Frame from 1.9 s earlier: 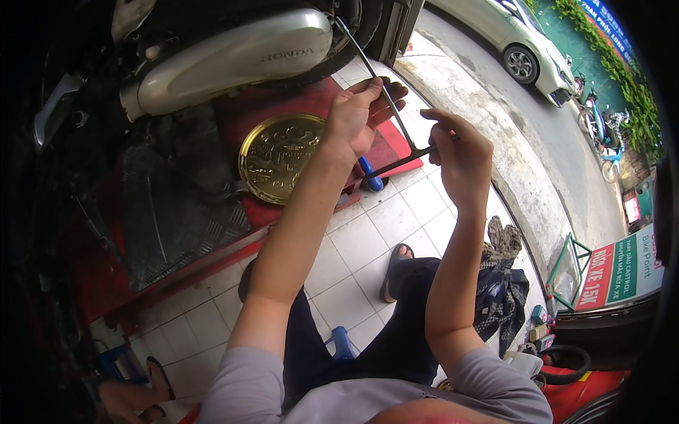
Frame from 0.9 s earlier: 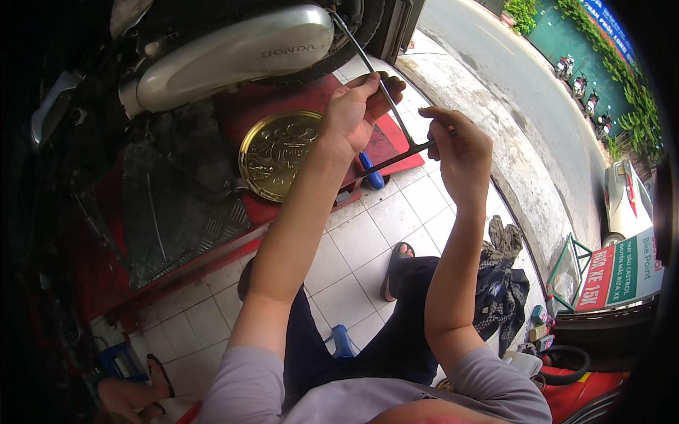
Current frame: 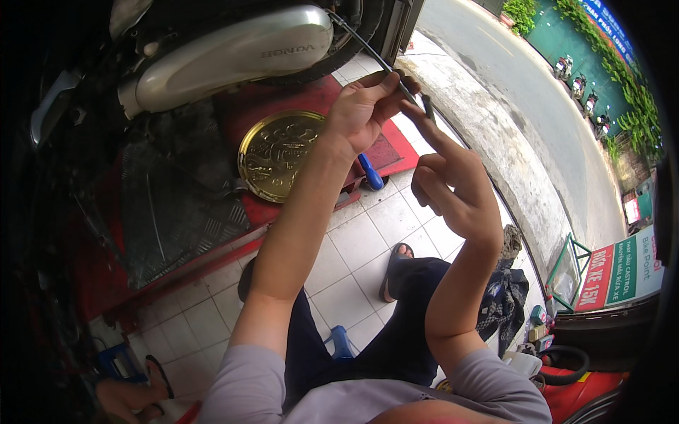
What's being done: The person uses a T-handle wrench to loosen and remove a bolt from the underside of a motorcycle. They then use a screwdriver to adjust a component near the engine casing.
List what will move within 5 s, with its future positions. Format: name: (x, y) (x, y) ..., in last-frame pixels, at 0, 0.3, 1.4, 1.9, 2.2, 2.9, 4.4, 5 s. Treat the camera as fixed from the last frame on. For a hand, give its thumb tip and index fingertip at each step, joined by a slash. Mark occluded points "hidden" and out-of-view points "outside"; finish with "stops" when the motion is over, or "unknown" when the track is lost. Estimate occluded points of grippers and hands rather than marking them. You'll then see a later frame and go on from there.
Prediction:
T-handle socket wrench: (399, 82) (405, 88) (407, 87) (413, 88) (418, 107) (408, 123) (375, 155) (369, 143)
small metal bolt: hidden hidden hidden hidden hidden (300, 180) (250, 142) (272, 134)
left hand: (392, 74)/(404, 78) (384, 68)/(397, 70) (384, 65)/(395, 69) (391, 67)/(404, 70) (375, 66)/(387, 69) (297, 180)/(296, 174) (255, 148)/(254, 141) (272, 136)/(276, 130)
right hand: (429, 175)/(412, 116) (435, 180)/(415, 143) (434, 137)/(426, 104) (443, 114)/(441, 101) (440, 109)/(450, 112) (420, 128)/(422, 134) (396, 159)/(398, 154) (397, 152)/(398, 148)

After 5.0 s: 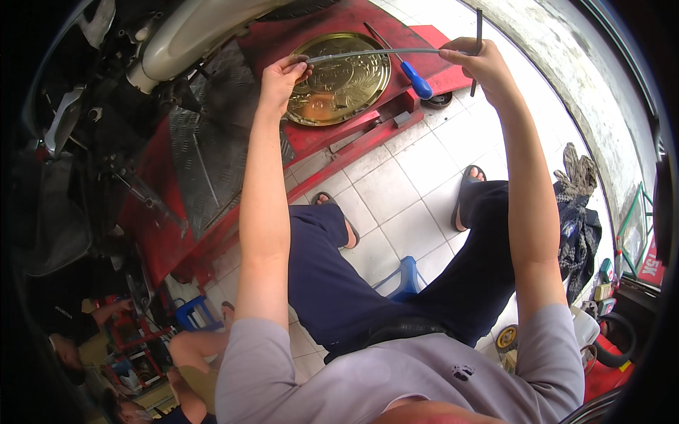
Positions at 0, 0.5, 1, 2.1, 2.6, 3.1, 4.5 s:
T-handle socket wrench: (408, 51) (410, 49) (368, 39) (226, 35) (201, 18) (193, 45) (170, 61)
small metal bolt: (303, 63) (305, 58) (243, 35) hidden hidden hidden hidden
left hand: (304, 64)/(307, 58) (303, 61)/(306, 55) (252, 37)/(243, 38) (169, 20)/(169, 8) (166, 15)/(170, 2) (187, 36)/(195, 20) (165, 40)/(176, 27)
right hand: (441, 55)/(443, 52) (444, 53)/(445, 49) (427, 58)/(426, 53) (272, 76)/(253, 86) (202, 64)/(187, 80) (196, 66)/(180, 71) (224, 198)/(193, 161)

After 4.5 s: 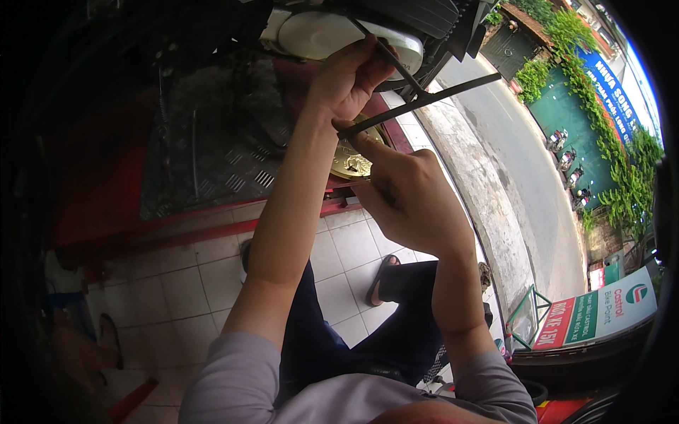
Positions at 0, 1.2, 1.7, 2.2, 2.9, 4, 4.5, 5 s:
T-handle socket wrench: (401, 70) (395, 74) (395, 66) (385, 61) (390, 70) (396, 70) (384, 67) (387, 69)
left hand: (362, 36)/(375, 40) (359, 38)/(374, 40) (362, 38)/(376, 39) (353, 38)/(370, 39) (349, 32)/(361, 32) (361, 34)/(373, 38) (351, 30)/(368, 33) (348, 27)/(358, 31)
right hand: (377, 175)/(363, 133) (382, 124)/(389, 147) (428, 127)/(433, 100) (399, 96)/(397, 88) (430, 129)/(436, 81) (361, 170)/(356, 113) (358, 182)/(343, 128) (375, 123)/(382, 145)

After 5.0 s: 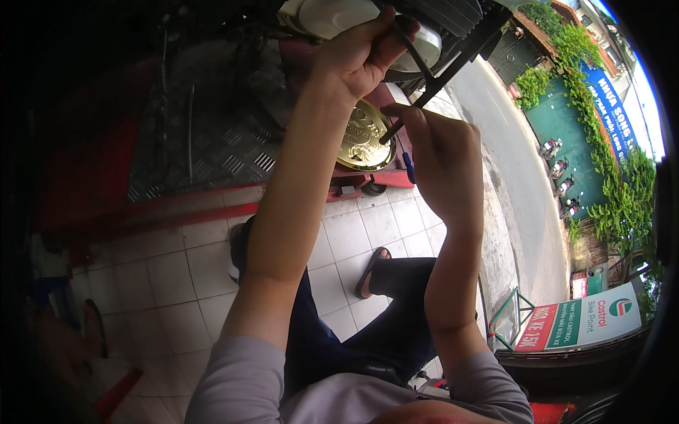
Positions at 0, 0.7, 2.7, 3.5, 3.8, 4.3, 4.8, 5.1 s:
T-handle socket wrench: (419, 60) (444, 64) (436, 175) (433, 196) (441, 205) (419, 167) (405, 168) (396, 160)
small metal bolt: hidden hidden hidden (305, 145) (310, 140) (317, 131) (333, 125) (333, 121)
left hand: (379, 12)/(389, 19) (405, 23)/(411, 26) (446, 78)/(448, 84) (304, 144)/(299, 133) (310, 150)/(299, 138) (318, 134)/(316, 128) (332, 125)/(334, 120) (332, 124)/(337, 121)
right hand: (406, 114)/(408, 138) (461, 136)/(481, 99) (472, 147)/(446, 131) (446, 166)/(447, 170) (449, 173)/(451, 177) (444, 176)/(434, 176) (437, 181)/(426, 176) (437, 179)/(425, 173)

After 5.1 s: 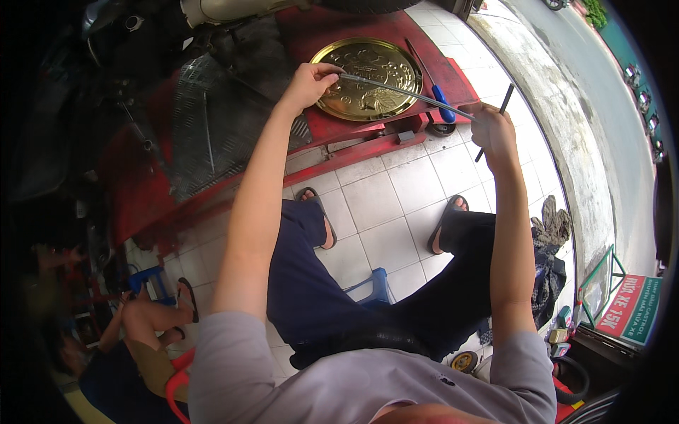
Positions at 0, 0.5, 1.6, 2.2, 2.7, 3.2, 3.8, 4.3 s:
T-handle socket wrench: (420, 98) (407, 94) (279, 90) (250, 93) (238, 101) (221, 110) (172, 113) (190, 94)
small metal bolt: (337, 74) (318, 71) hidden hidden hidden hidden hidden hidden
left hand: (337, 78)/(343, 73) (315, 70)/(321, 56) (227, 30)/(220, 23) (217, 51)/(246, 32) (203, 73)/(217, 66) (212, 77)/(221, 79) (225, 185)/(202, 163) (249, 203)/(208, 172)
right hand: (479, 113)/(462, 107) (476, 114)/(460, 107) (304, 157)/(302, 115) (253, 153)/(254, 117) (283, 111)/(275, 93) (209, 102)/(217, 125) (171, 98)/(169, 114) (185, 85)/(182, 100)

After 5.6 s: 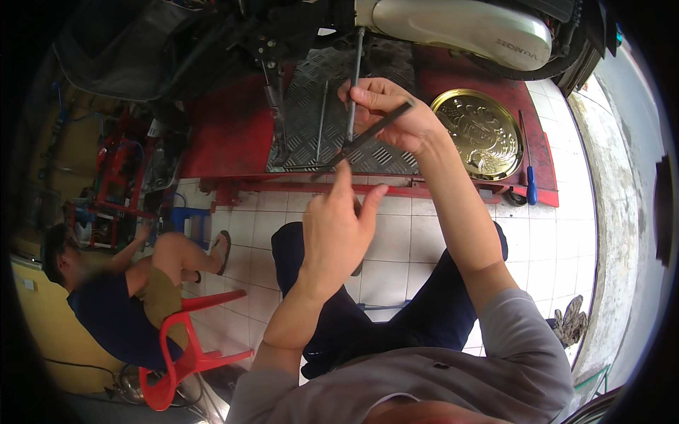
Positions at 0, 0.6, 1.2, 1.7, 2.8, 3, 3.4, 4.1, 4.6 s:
T-handle socket wrench: (353, 101) (348, 94) (348, 94) (343, 97) (348, 95) (339, 99) (337, 119) (555, 160) (567, 186)
small metal bolt: hidden hidden hidden hidden hidden hidden hidden (482, 164) (512, 151)
left hand: (377, 189)/(355, 146) (367, 210)/(347, 153) (392, 197)/(355, 141) (342, 153)/(322, 123) (353, 178)/(314, 139) (338, 163)/(304, 138) (341, 188)/(329, 164) (481, 166)/(483, 155) (510, 156)/(516, 146)
right hand: (356, 89)/(346, 103) (345, 81)/(338, 90) (352, 78)/(342, 86) (346, 77)/(337, 86) (352, 71)/(344, 83) (345, 76)/(340, 87) (337, 84)/(338, 104) (557, 132)/(535, 130) (560, 161)/(549, 139)

